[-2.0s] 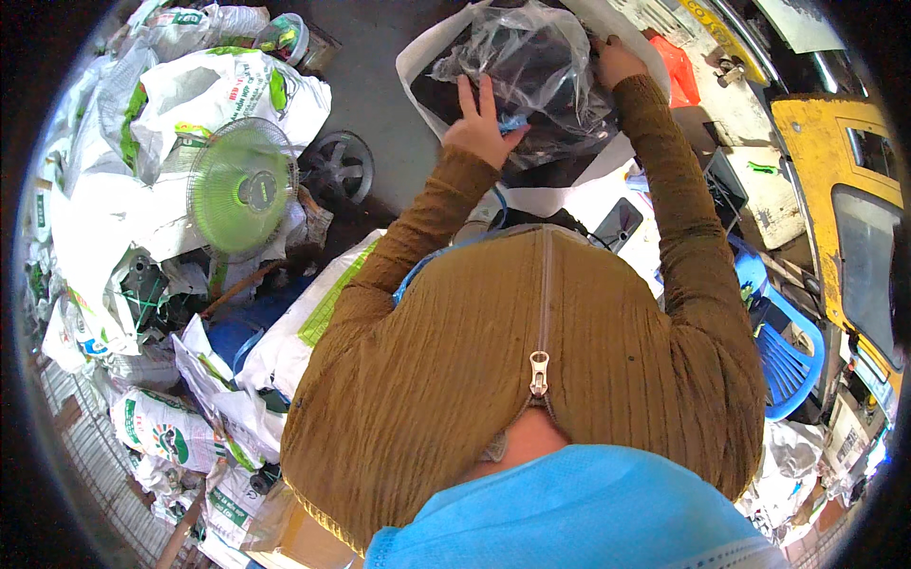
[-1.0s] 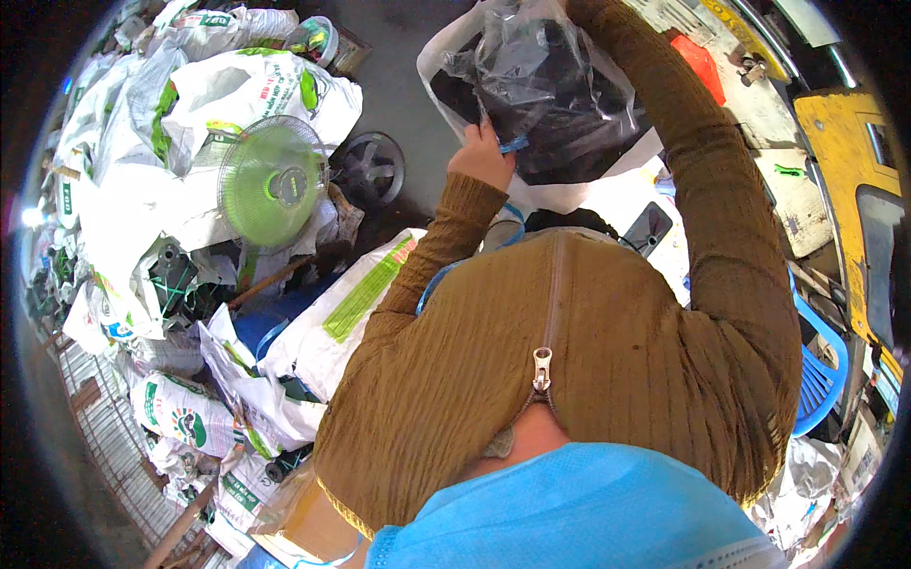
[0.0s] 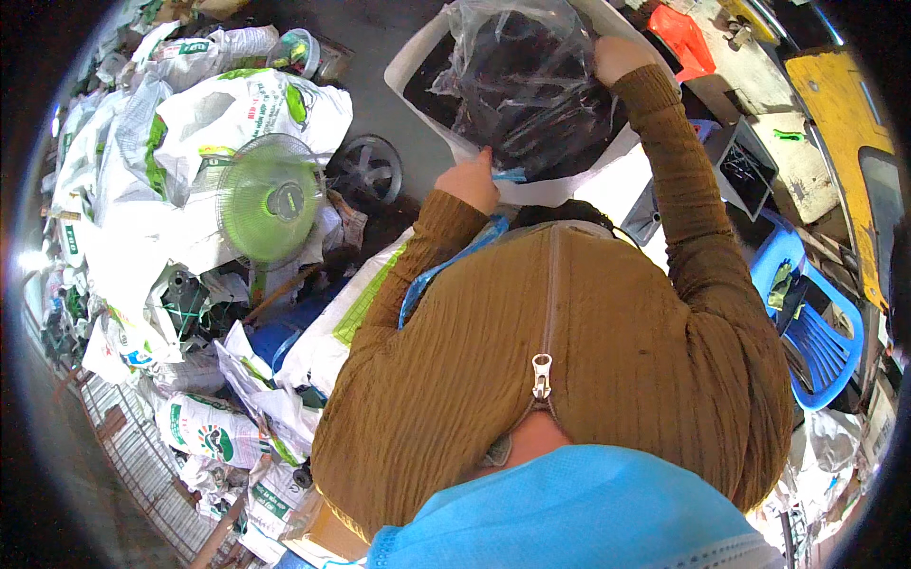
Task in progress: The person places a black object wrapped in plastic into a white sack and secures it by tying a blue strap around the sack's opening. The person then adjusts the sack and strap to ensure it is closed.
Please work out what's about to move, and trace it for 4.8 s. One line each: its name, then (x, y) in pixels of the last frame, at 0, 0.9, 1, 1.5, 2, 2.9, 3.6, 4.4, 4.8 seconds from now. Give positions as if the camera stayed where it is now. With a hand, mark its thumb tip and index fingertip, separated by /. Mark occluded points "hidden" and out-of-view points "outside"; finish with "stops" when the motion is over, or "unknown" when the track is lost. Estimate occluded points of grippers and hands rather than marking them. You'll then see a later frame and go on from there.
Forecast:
white woven sack: (548, 191) (537, 190) (542, 191) (548, 192) (543, 199) (543, 187) (632, 181) (649, 171) (645, 167)
blue plastic strap: (434, 270) (426, 263) (444, 269) (468, 305) (470, 307) (460, 297) (510, 237) (501, 223) (501, 216)
black-handled knife: (593, 49) (592, 85) (545, 133) (498, 155) (497, 160) (544, 165) (660, 154) (632, 101) (623, 92)
left hand: (489, 184)/(484, 147) (485, 160)/(479, 140) (487, 159)/(484, 140) (470, 155)/(445, 158) (468, 163)/(470, 166) (505, 142)/(492, 137) (644, 123)/(614, 108) (633, 100)/(605, 88) (635, 99)/(609, 86)
right hand: (601, 58)/(602, 59) (574, 93)/(572, 76) (551, 137)/(534, 117) (515, 164)/(484, 156) (520, 153)/(491, 160) (541, 169)/(526, 154) (658, 136)/(647, 128) (626, 101)/(624, 96) (616, 95)/(613, 89)

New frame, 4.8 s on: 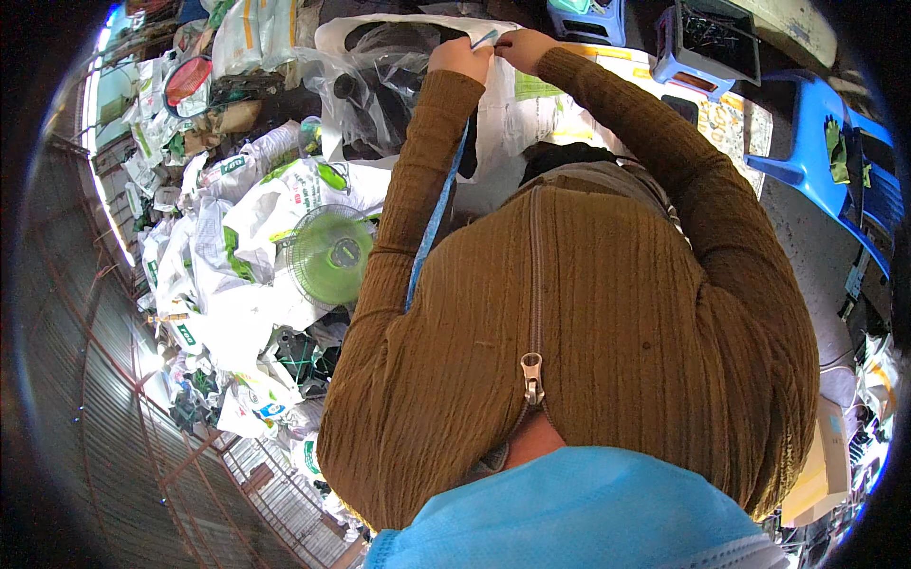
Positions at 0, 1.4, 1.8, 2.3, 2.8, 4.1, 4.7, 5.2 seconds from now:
white woven sack: (512, 102) (510, 114) (502, 109) (502, 107) (506, 109) (466, 167) (466, 160) (465, 157)
blue plastic strap: (440, 208) (431, 254) (429, 266) (409, 253) (403, 246) (396, 178) (447, 132) (455, 111)
black-handled knife: (504, 44) (525, 47) (525, 135) (514, 144) (506, 148) outside hidden hidden
left hand: (491, 49)/(469, 55) (455, 127)/(449, 126) (486, 146)/(470, 150) (486, 147)/(470, 147) (494, 147)/(482, 142) (325, 55)/(319, 65) (350, 40)/(354, 44) (357, 35)/(361, 35)
right hand: (495, 52)/(498, 48) (526, 67)/(529, 68) (522, 143)/(525, 140) (511, 151)/(512, 145) (496, 152)/(497, 147) (400, 11)/(393, 1) (362, 33)/(359, 31) (369, 24)/(367, 23)

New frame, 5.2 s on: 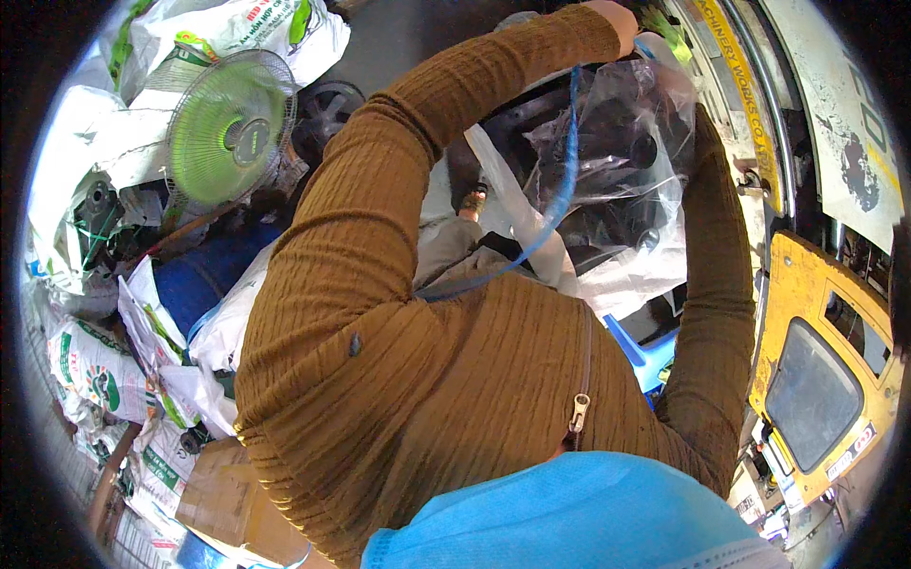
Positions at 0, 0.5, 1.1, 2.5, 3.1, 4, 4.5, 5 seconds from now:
white woven sack: (534, 228) (537, 234) (550, 250) (543, 239) (588, 315) (624, 262) (624, 261) (628, 245)
blue plastic strap: (567, 185) (554, 181) (497, 240) (496, 255) (598, 381) (516, 301) (512, 291) (535, 283)
black-handled knife: hidden hidden (537, 161) (538, 136) (718, 256) (674, 244) (672, 239) (687, 230)
left hand: (622, 40)/(615, 39) (602, 41)/(593, 27) (493, 81)/(483, 79) (500, 76)/(488, 67) (666, 255)/(656, 228) (651, 229)/(643, 219) (653, 237)/(641, 228) (651, 247)/(639, 236)
right hand: (636, 52)/(627, 40) (666, 84)/(659, 77) (535, 144)/(528, 122) (521, 118)/(512, 113) (690, 260)/(686, 250) (667, 247)/(674, 234) (662, 244)/(668, 227) (667, 235)/(672, 221)

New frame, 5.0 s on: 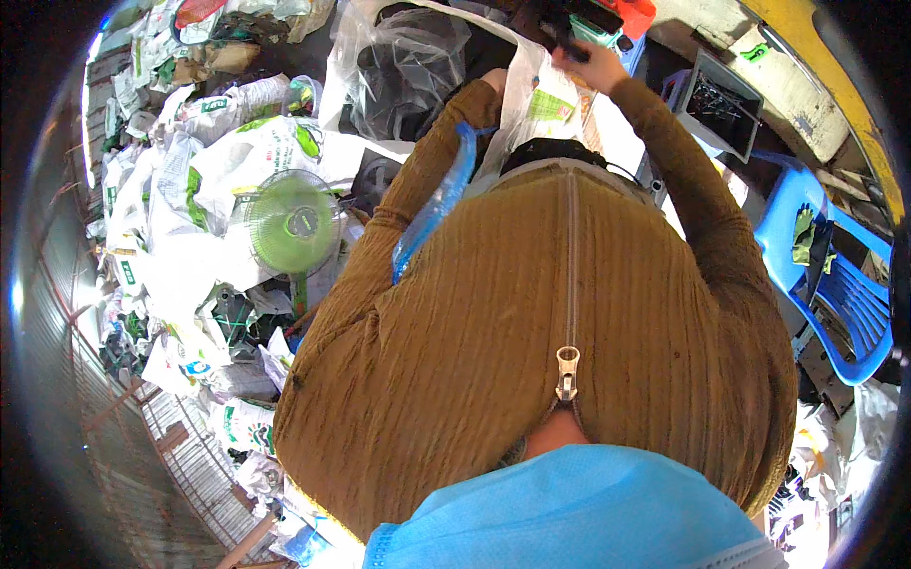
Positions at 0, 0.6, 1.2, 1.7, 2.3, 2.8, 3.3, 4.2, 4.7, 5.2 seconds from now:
white woven sack: (534, 107) (539, 114) (524, 129) (518, 129) (508, 123) (506, 123) (519, 121) stops
blue plastic strap: (447, 192) (458, 207) (456, 222) (459, 209) (454, 199) (458, 194) (480, 196) (469, 181) (472, 177) (455, 176)
black-handled knife: (569, 46) (572, 74) (580, 77) (568, 73) (554, 66) (517, 38) (504, 31) (527, 48) (544, 44) (549, 55)
left hand: (530, 88)/(527, 91) (519, 95)/(518, 101) (505, 93)/(509, 98) (505, 86)/(510, 90) (510, 53)/(512, 66) (508, 64)/(514, 72) (502, 62)/(493, 59) (512, 69)/(514, 68) (516, 62)/(519, 65) (498, 63)/(495, 70)
right hand: (549, 67)/(552, 53) (553, 87)/(558, 75) (577, 97)/(587, 91) (556, 83)/(557, 74) (553, 78)/(541, 65) (507, 52)/(498, 43) (496, 48)/(501, 39) (530, 60)/(532, 72) (527, 63)/(536, 63) (543, 67)/(539, 57)

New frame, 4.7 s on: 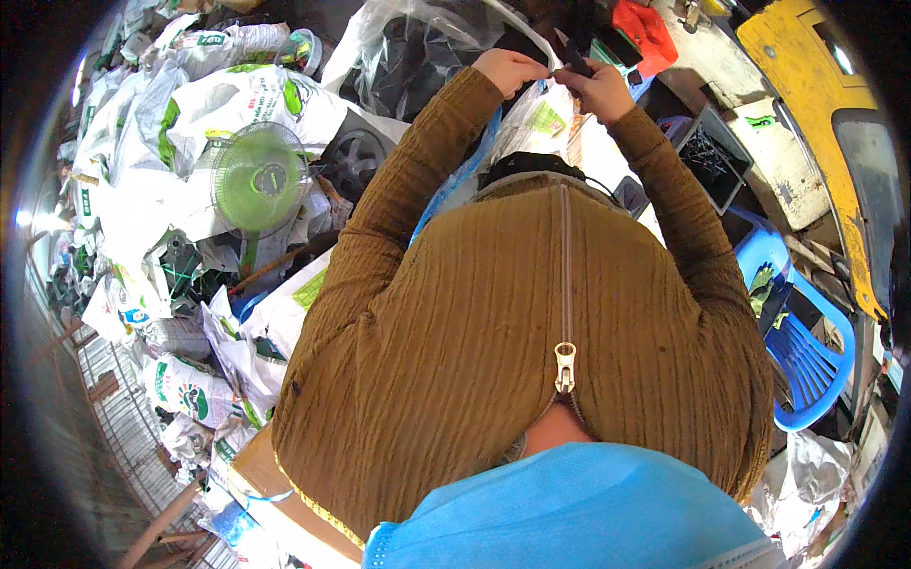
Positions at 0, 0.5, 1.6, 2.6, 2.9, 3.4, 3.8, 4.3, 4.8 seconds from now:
white woven sack: (531, 125) (526, 123) (535, 120) (527, 126) (506, 131) (407, 145) (400, 144) (400, 138) (497, 131)
clear plastic bag with black object: (420, 57) (420, 57) (420, 57) (420, 57) (420, 57) (422, 60) (395, 61) (367, 57) (353, 59)
blue plastic strap: (467, 171) (451, 166) (470, 189) (445, 171) (481, 85) (309, 128) (323, 109) (311, 109) (277, 163)
black-handled knife: (576, 63) (577, 75) (562, 32) (574, 59) (553, 4) (429, 12) (449, 11) (493, 21) (542, 37)
left hand: (545, 72)/(545, 75) (525, 67)/(519, 72) (528, 61)/(523, 56) (524, 58)/(513, 58) (469, 96)/(465, 91) (362, 68)/(370, 65) (360, 6)/(373, 8) (363, 2)/(361, 4) (347, 177)/(372, 165)
right hand: (555, 76)/(561, 78) (568, 84)/(568, 73) (545, 44)/(544, 42) (554, 75)/(559, 69) (519, 22)/(527, 8) (407, 26)/(438, 13) (426, 23)/(445, 13) outside (512, 42)/(539, 34)

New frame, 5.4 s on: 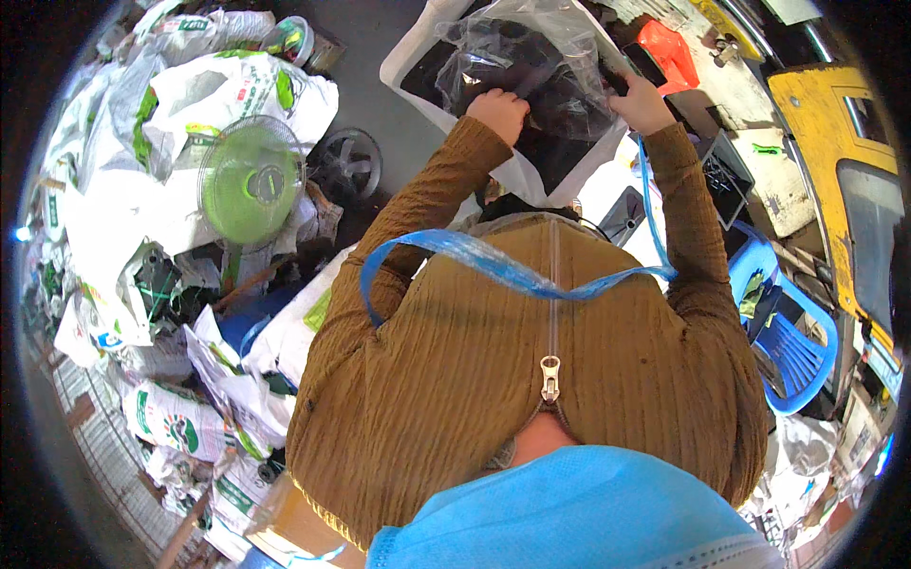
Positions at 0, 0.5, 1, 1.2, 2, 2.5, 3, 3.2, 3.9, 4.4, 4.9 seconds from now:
white woven sack: (548, 192) (544, 200) (539, 196) (534, 196) (533, 193) (526, 181) (534, 185) (542, 187) stops
clear plastic bag with black object: (524, 68) (541, 83) (527, 75) (524, 72) (521, 83) (523, 58) (516, 77) (523, 83) (508, 73) (516, 78) (522, 83)
black-handled knife: (615, 81) (594, 128) (625, 100) (600, 51) (613, 47) (623, 44) (617, 95) (614, 113) (576, 10) (584, 13) (546, 5)
left hand: (520, 119)/(521, 112) (463, 87)/(453, 74) (432, 51)/(419, 30) (499, 80)/(455, 49) (471, 124)/(454, 41) (461, 99)/(454, 46) (515, 121)/(452, 53) (507, 136)/(450, 60) (490, 153)/(460, 66) stops
right hand: (604, 99)/(607, 75) (593, 144)/(600, 130) (612, 108)/(613, 97) (590, 54)/(602, 45) (615, 107)/(622, 98) (603, 59)/(604, 49) (601, 105)/(609, 89) (612, 122)/(620, 111) (543, 22)/(552, 35) (557, 27)/(561, 34) (528, 13)/(532, 17)

